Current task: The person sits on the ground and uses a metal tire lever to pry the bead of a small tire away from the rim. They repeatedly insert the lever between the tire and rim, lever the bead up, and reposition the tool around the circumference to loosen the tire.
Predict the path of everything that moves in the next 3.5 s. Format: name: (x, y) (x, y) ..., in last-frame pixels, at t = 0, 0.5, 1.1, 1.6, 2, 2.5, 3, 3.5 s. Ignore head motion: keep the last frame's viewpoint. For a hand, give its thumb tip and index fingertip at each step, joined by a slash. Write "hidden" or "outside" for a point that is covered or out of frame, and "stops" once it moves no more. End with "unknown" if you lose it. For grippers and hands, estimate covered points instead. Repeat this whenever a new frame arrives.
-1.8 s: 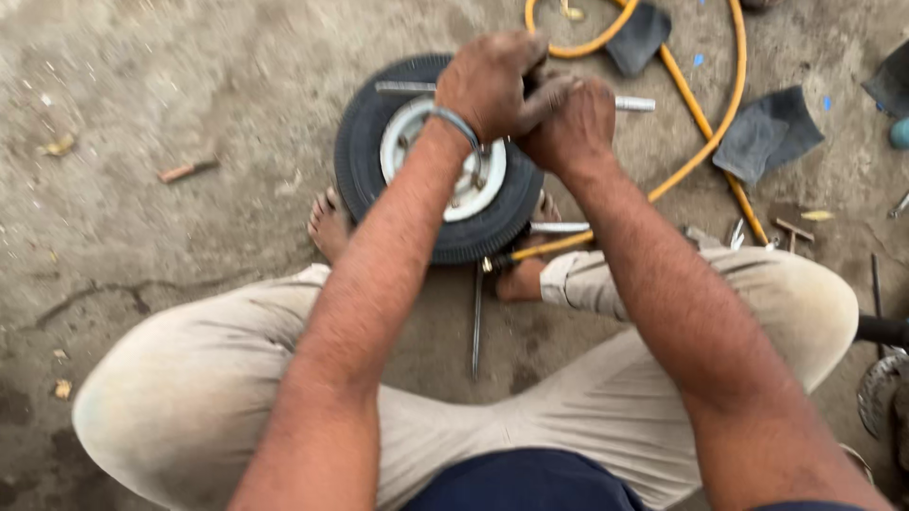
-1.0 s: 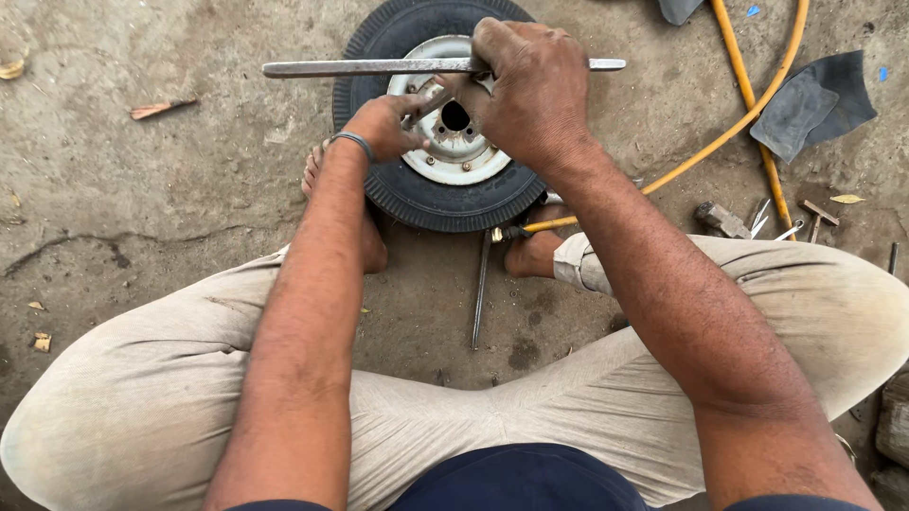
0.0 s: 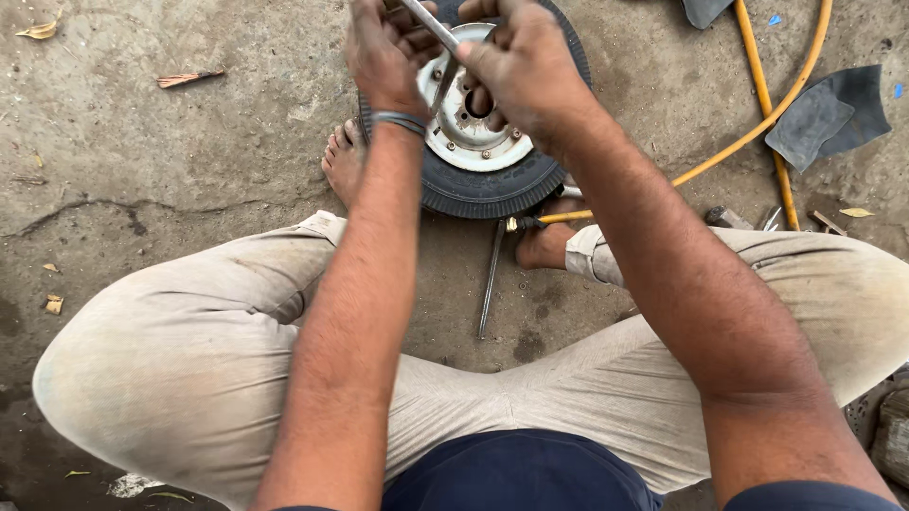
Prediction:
metal T-handle socket wrench: (452, 51) (468, 7) (478, 11) outside outside outside (492, 5) outside
left hand: outside/(412, 9) outside outside outside outside outside outside outside
right hand: (463, 65)/(471, 35) outside (464, 187)/(447, 164) (587, 15)/outside (496, 130)/(483, 113) (577, 62)/(588, 65) outside (550, 25)/(574, 12)

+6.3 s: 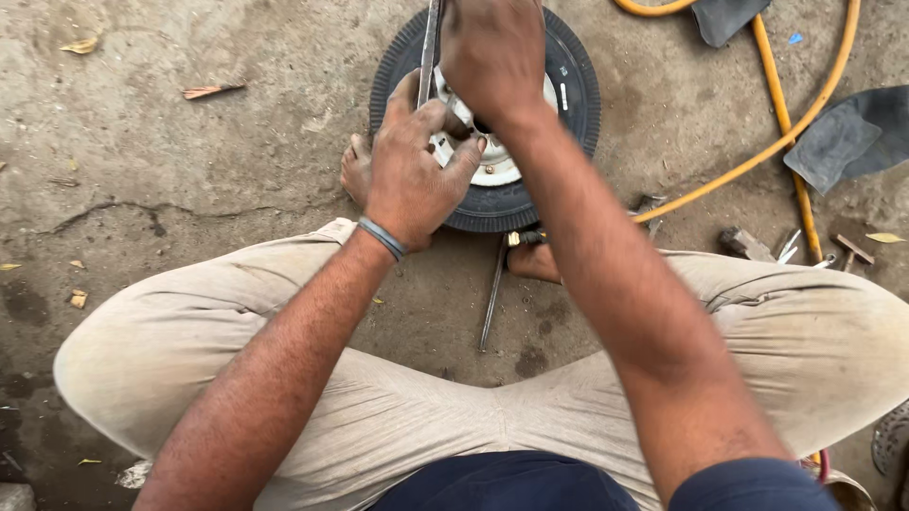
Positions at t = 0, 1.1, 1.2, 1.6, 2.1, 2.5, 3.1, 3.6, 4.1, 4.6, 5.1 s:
metal T-handle socket wrench: (433, 35) (488, 114) (477, 120) (498, 107) (505, 92) (473, 98) (499, 95) (489, 112) (464, 119) (500, 107) (483, 107)
left hand: (486, 144)/(460, 131) (406, 48)/(377, 32) (409, 55)/(377, 21) (456, 92)/(434, 88) (501, 96)/(465, 127) (513, 111)/(529, 96) (517, 93)/(536, 46) (532, 50)/outside (572, 95)/(573, 38) (540, 89)/(545, 67) (557, 41)/(560, 11)
right hand: (449, 6)/outside (458, 72)/(450, 102) (442, 89)/(436, 116) (473, 78)/(464, 92) (498, 113)/(528, 76) (556, 148)/(580, 114) (531, 174)/(543, 169) (455, 283)/(465, 262) (527, 241)/(542, 217) (621, 136)/(667, 46) (489, 310)/(498, 285)

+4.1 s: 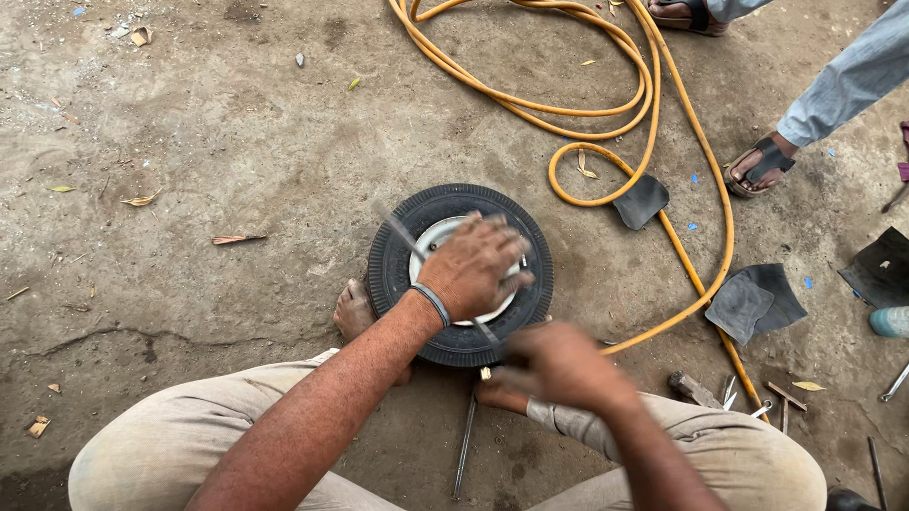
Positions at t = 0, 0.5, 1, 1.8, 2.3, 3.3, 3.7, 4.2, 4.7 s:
metal T-handle socket wrench: (447, 284) (474, 275) (462, 277) (480, 269) (486, 270) (473, 264) (458, 271) (430, 288) (434, 260)
left hand: (525, 273)/(524, 236) (503, 265)/(507, 250) (513, 238)/(515, 220) (508, 233)/(500, 211) (529, 263)/(515, 262) (490, 259)/(523, 210) (514, 242)/(510, 233) (480, 230)/(466, 232) (497, 254)/(473, 250)
right hand: (495, 382)/(508, 362) (563, 302)/(587, 245) (463, 444)/(472, 421) (429, 416)/(433, 380) (553, 295)/(567, 249) (538, 285)/(566, 215) (522, 237)/(522, 211) (500, 305)/(539, 300) (472, 321)/(499, 334)

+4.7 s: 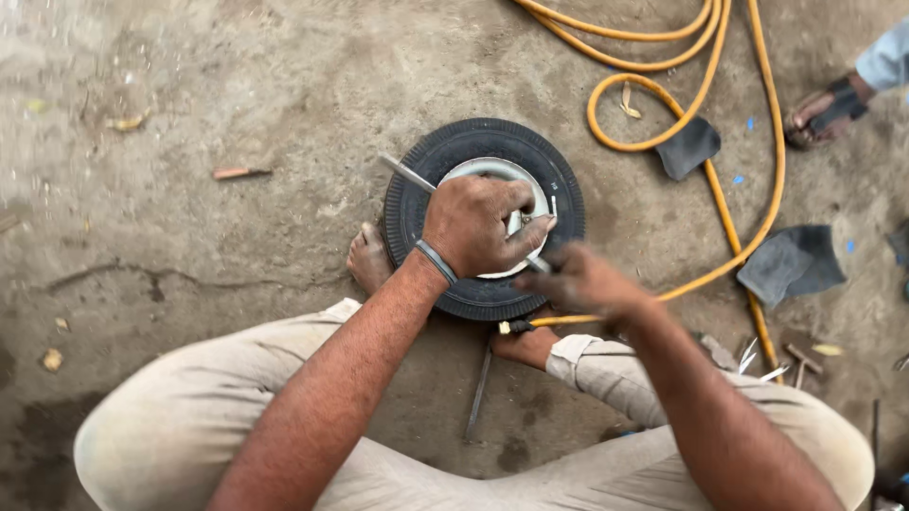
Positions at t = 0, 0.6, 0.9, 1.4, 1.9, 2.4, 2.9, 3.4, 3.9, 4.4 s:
metal T-handle socket wrench: (469, 216) (464, 211) (459, 223) (602, 167) (591, 162) (589, 119) (584, 127) (592, 123) (576, 128) (577, 136)
left hand: (546, 215)/(517, 208) (550, 218)/(520, 207) (489, 126)/(476, 133) (383, 102)/(385, 107) (558, 170)/(535, 143) (628, 143)/(621, 102) (600, 126)/(651, 34) (598, 109)/(642, 13) (591, 138)/(560, 82) (596, 158)/(613, 135)
right hand: (507, 285)/(534, 300) (499, 282)/(503, 305) (517, 291)/(519, 292) (627, 211)/(634, 204) (600, 216)/(588, 207) (740, 258)/(739, 251) (700, 270)/(708, 262) (692, 276)/(700, 262) (683, 278)/(689, 264) (676, 275)/(685, 263)

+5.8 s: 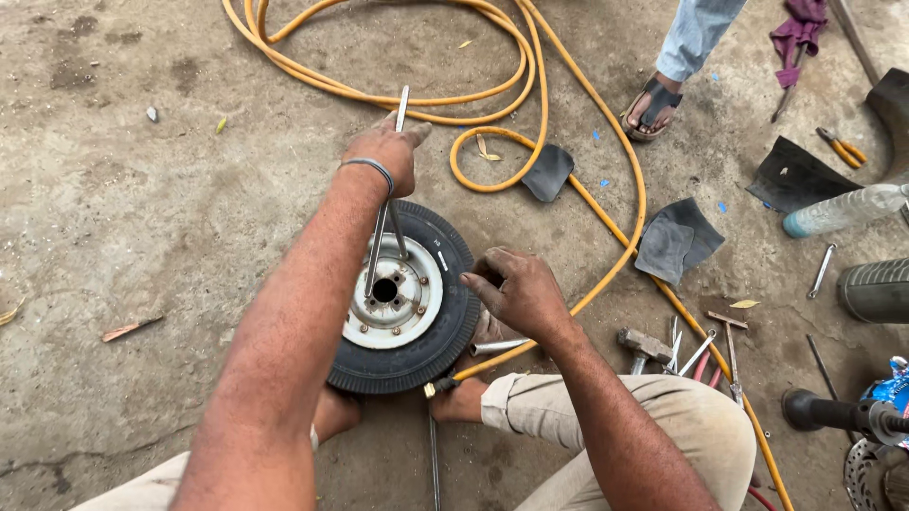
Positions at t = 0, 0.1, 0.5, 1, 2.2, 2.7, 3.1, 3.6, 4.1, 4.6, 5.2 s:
metal T-handle socket wrench: (389, 193) (402, 192) (416, 181) (429, 183) (403, 216) (395, 194) (407, 211) (398, 216) (412, 196) (414, 239) (402, 208)
left hand: (396, 165)/(425, 115) (406, 155)/(402, 95) (441, 167)/(444, 163) (469, 163)/(458, 166) (416, 263)/(409, 196) (385, 120)/(338, 63) (418, 192)/(418, 151) (411, 241)/(380, 227) (330, 142)/(331, 134) (465, 204)/(464, 187) (396, 200)/(375, 211)
right hand: (464, 282)/(479, 278) (465, 279)/(480, 276) (484, 241)/(492, 242) (518, 168)/(529, 174) (500, 144)/(507, 143) (438, 263)/(454, 284) (364, 306)/(355, 284) (455, 112)/(468, 116) (482, 217)/(510, 233) (345, 309)/(350, 324) (477, 154)/(486, 177)

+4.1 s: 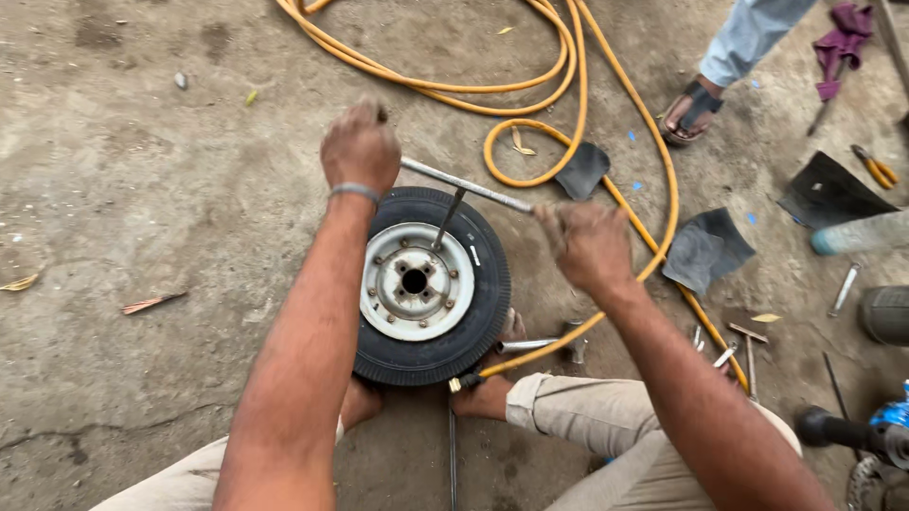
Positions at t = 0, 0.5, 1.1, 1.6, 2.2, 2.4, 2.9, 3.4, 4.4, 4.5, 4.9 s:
metal T-handle socket wrench: (462, 189) (460, 234) (453, 201) (462, 209) (462, 184) (454, 186) (469, 224) (452, 238) (462, 192) (462, 191) (438, 197)
left hand: (380, 127)/(381, 118) (515, 202)/(514, 184) (449, 193)/(425, 203) (529, 171)/(538, 122) (492, 210)/(471, 167) (482, 192)/(465, 172) (498, 153)/(516, 98) (534, 244)/(545, 176) (468, 163)/(466, 124) (465, 167)/(492, 136) (444, 172)/(466, 162)
right hand: (534, 216)/(560, 235) (387, 301)/(388, 316) (534, 150)/(539, 175) (380, 279)/(383, 294) (538, 123)/(558, 122) (528, 131)/(550, 129) (422, 303)/(430, 307) (532, 237)/(534, 221) (488, 245)/(492, 281) (474, 253)/(477, 285) (424, 243)/(426, 275)

